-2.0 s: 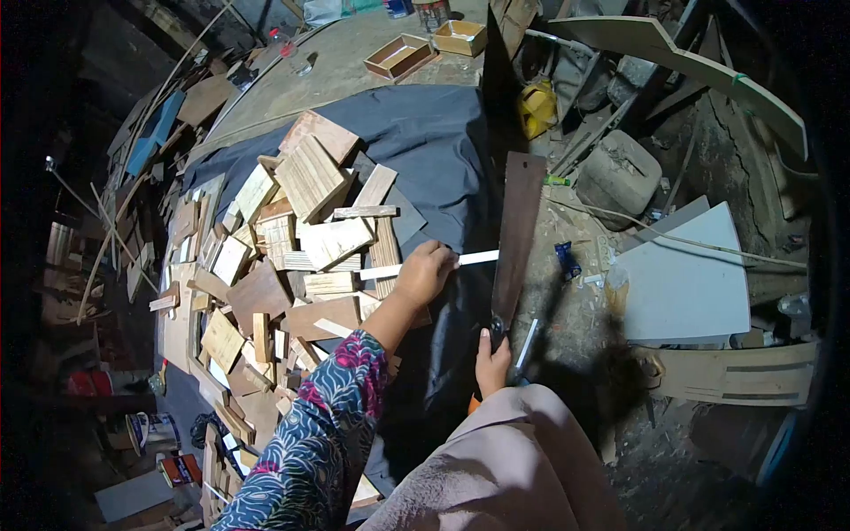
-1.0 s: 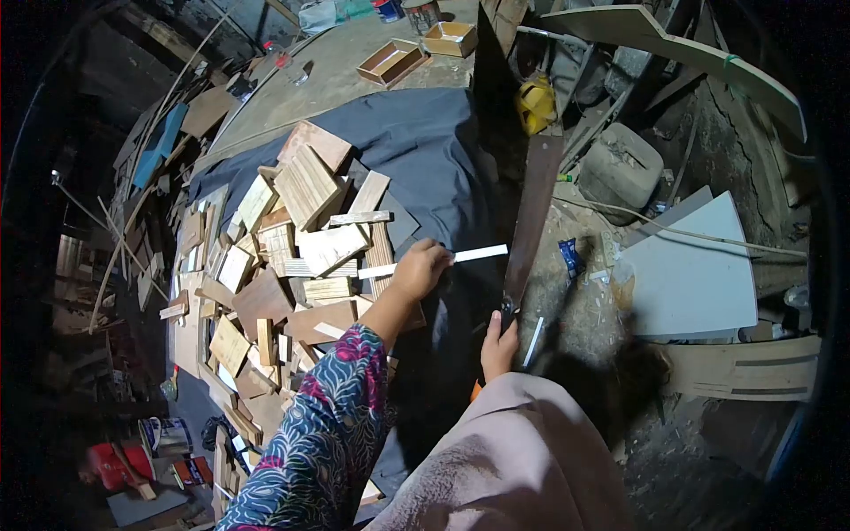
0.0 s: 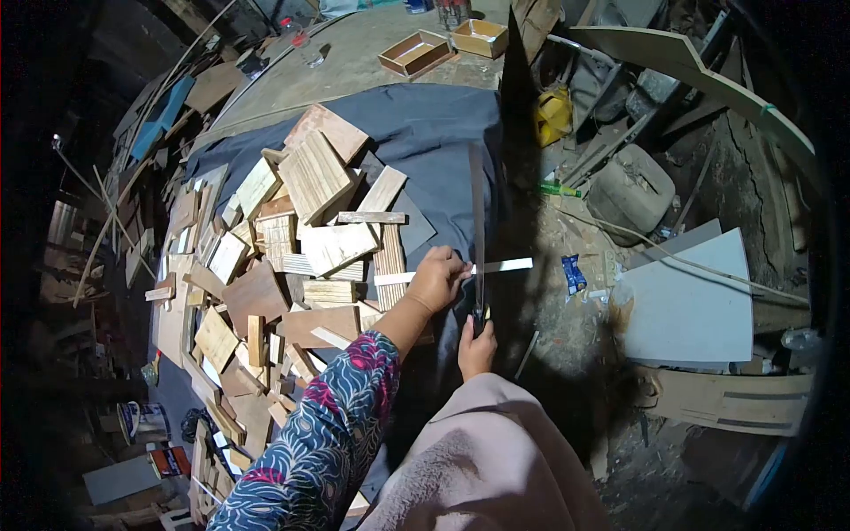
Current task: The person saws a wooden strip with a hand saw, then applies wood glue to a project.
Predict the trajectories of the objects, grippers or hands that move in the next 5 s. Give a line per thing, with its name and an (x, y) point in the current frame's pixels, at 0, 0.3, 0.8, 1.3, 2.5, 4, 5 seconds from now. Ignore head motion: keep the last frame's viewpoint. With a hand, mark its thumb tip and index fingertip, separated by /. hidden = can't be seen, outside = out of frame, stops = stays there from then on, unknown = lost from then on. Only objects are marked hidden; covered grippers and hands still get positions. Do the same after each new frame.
hand saw with orange and black handle: (479, 255) (483, 257) (480, 248) (485, 281) (481, 266) (485, 275) (582, 216)
right hand: (468, 319)/(479, 322) (469, 319)/(483, 320) (469, 309)/(484, 310) (468, 339)/(477, 343) (471, 328)/(483, 332) (480, 334)/(492, 338) (532, 253)/(536, 256)

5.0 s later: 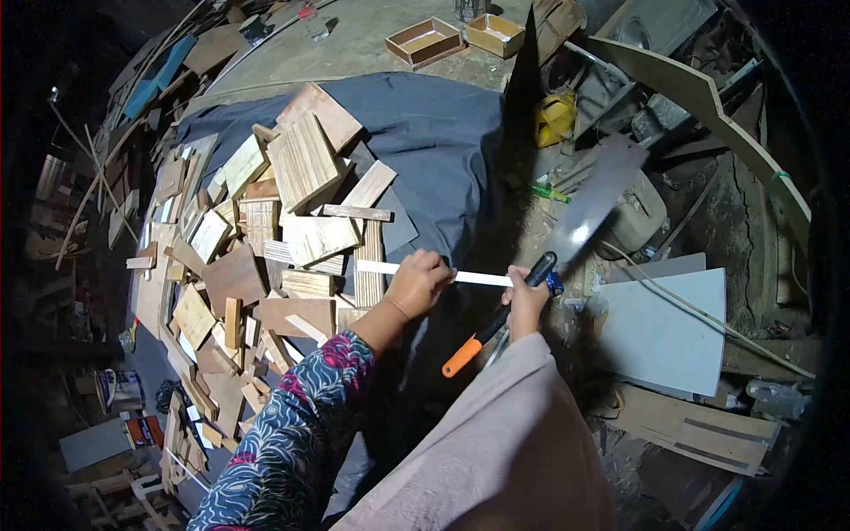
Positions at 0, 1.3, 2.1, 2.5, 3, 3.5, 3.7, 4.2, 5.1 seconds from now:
hand saw with orange and black handle: (568, 239) (465, 256) (464, 278) (463, 286) (459, 312) (461, 305) (460, 313) (462, 311) (537, 324)
right hand: (513, 267)/(516, 270) (448, 320)/(460, 328) (445, 340)/(457, 347) (445, 345)/(457, 352) (442, 370)/(454, 378) (447, 365)/(461, 372) (448, 370)/(461, 379) (450, 368)/(459, 373) (474, 377)/(499, 374)

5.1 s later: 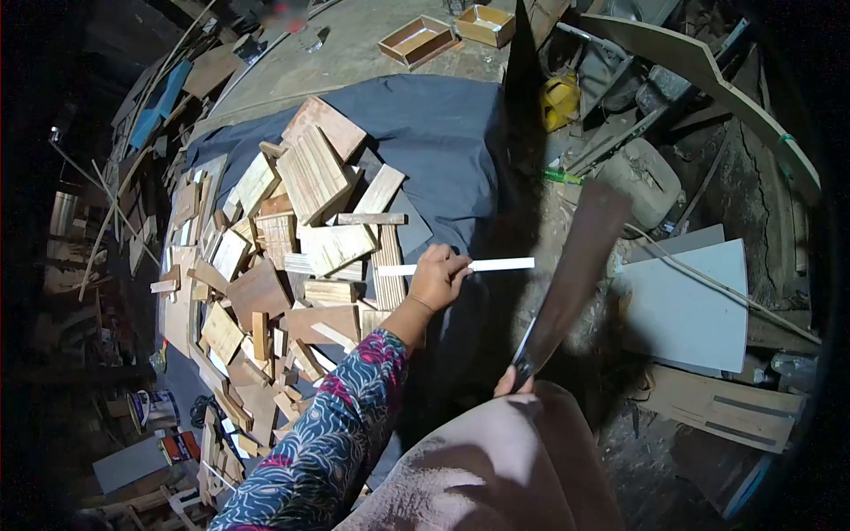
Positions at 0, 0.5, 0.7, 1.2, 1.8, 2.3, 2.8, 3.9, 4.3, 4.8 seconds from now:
hand saw with orange and black handle: (558, 312) (577, 219) (569, 225) (579, 230) (586, 259) (587, 229) (590, 229) (500, 258) (499, 247) (498, 255)
long white wooden strip: (457, 267) (461, 267) (458, 267) (460, 268) (445, 284) (471, 265) (475, 267) (467, 268) stops
left hand: (467, 268)/(467, 262) (468, 269)/(470, 262) (468, 269)/(470, 262) (468, 273)/(469, 263) (428, 289)/(429, 272) (468, 271)/(467, 261) (477, 236)/(461, 210) (472, 232)/(460, 199) (472, 233)/(460, 199) unknown
right hand: (499, 369)/(524, 364) (527, 259)/(531, 263) (525, 259)/(527, 262) (530, 261)/(532, 265) (519, 295)/(521, 296) (537, 263)/(540, 257) (537, 258)/(542, 255) (483, 318)/(494, 321) (480, 308)/(491, 313) (480, 312)/(492, 318)

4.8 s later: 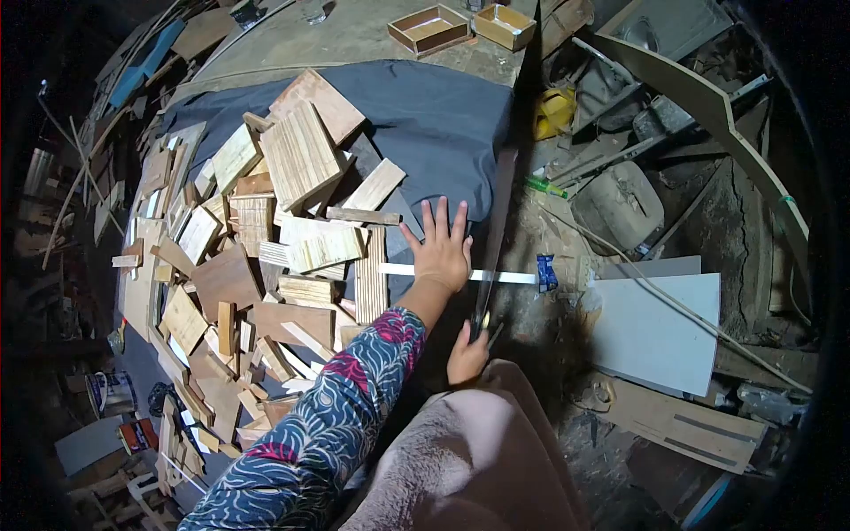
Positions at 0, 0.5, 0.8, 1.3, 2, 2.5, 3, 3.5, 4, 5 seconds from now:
hand saw with orange and black handle: (489, 265) (492, 249) (486, 266) (490, 255) (481, 299) (485, 278) (482, 300) (487, 303) (490, 297) (537, 279)
right hand: (465, 323)/(476, 328) (470, 311)/(481, 316) (467, 327)/(478, 333) (468, 315)/(478, 320) (469, 348)/(476, 351) (469, 338)/(477, 345) (472, 355)/(478, 362) (475, 366)/(482, 373) (466, 371)/(473, 376) (513, 346)/(514, 354)

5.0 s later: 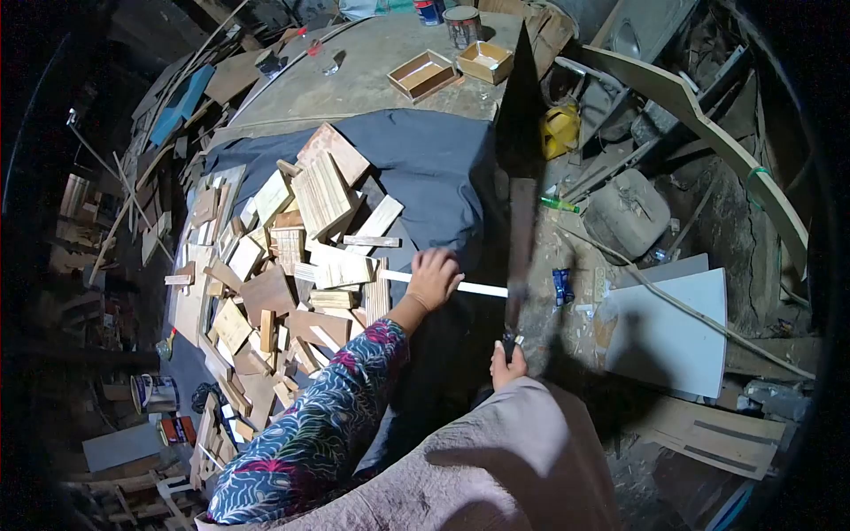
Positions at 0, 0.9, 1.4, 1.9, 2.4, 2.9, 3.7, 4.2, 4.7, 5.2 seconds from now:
hand saw with orange and black handle: (517, 285) (475, 266) (479, 271) (478, 280) (478, 290) (476, 283) (472, 257) (550, 256) (548, 257) (541, 266)
left hand: (462, 277)/(456, 265) (450, 264)/(434, 234) unknown
right hand: (497, 344)/(499, 351) (452, 305)/(461, 310) (456, 308)/(464, 312) (454, 317)/(469, 320) (456, 329)/(470, 333) (456, 322)/(470, 326) (456, 298)/(468, 305) (519, 275)/(519, 283) (509, 278)/(510, 280) (503, 280)/(505, 283)

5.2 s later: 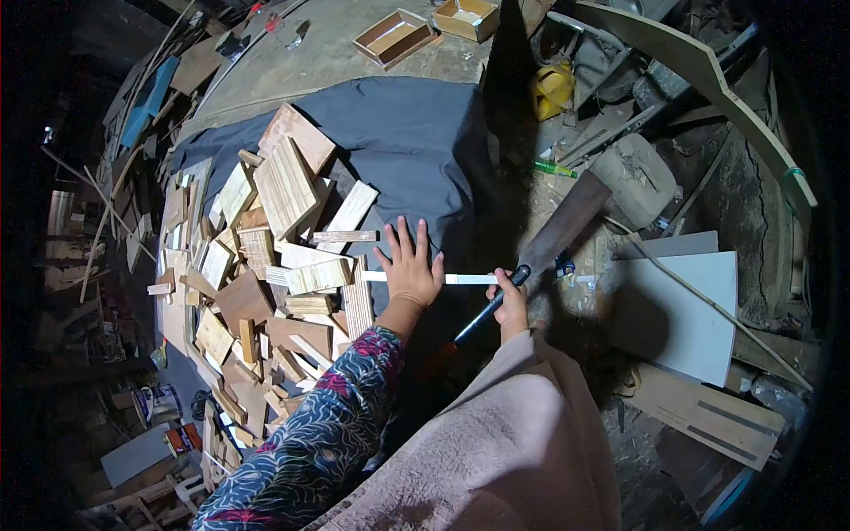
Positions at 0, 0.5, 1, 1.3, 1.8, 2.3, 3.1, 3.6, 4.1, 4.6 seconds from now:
hand saw with orange and black handle: (542, 252) (580, 284) (630, 330) (640, 341) (629, 355) (600, 428) (217, 395) (238, 407) (258, 412) (261, 450)
long white wooden strip: (437, 277) (406, 278) (407, 276) (398, 270) (397, 270) (403, 282) stops
short white wooden strip piece: hidden (478, 283) (537, 336) (549, 340) (541, 350) (517, 402) (313, 440) (341, 505) (332, 487) (337, 487)
right hand: (499, 270)/(501, 272) (502, 291)/(506, 292) (560, 340)/(564, 343) (572, 349)/(574, 351) (567, 357)/(571, 357) (542, 403)/(550, 402) (300, 419)/(301, 415) (287, 412)/(290, 390) (301, 396)/(288, 384) (321, 484)/(320, 477)

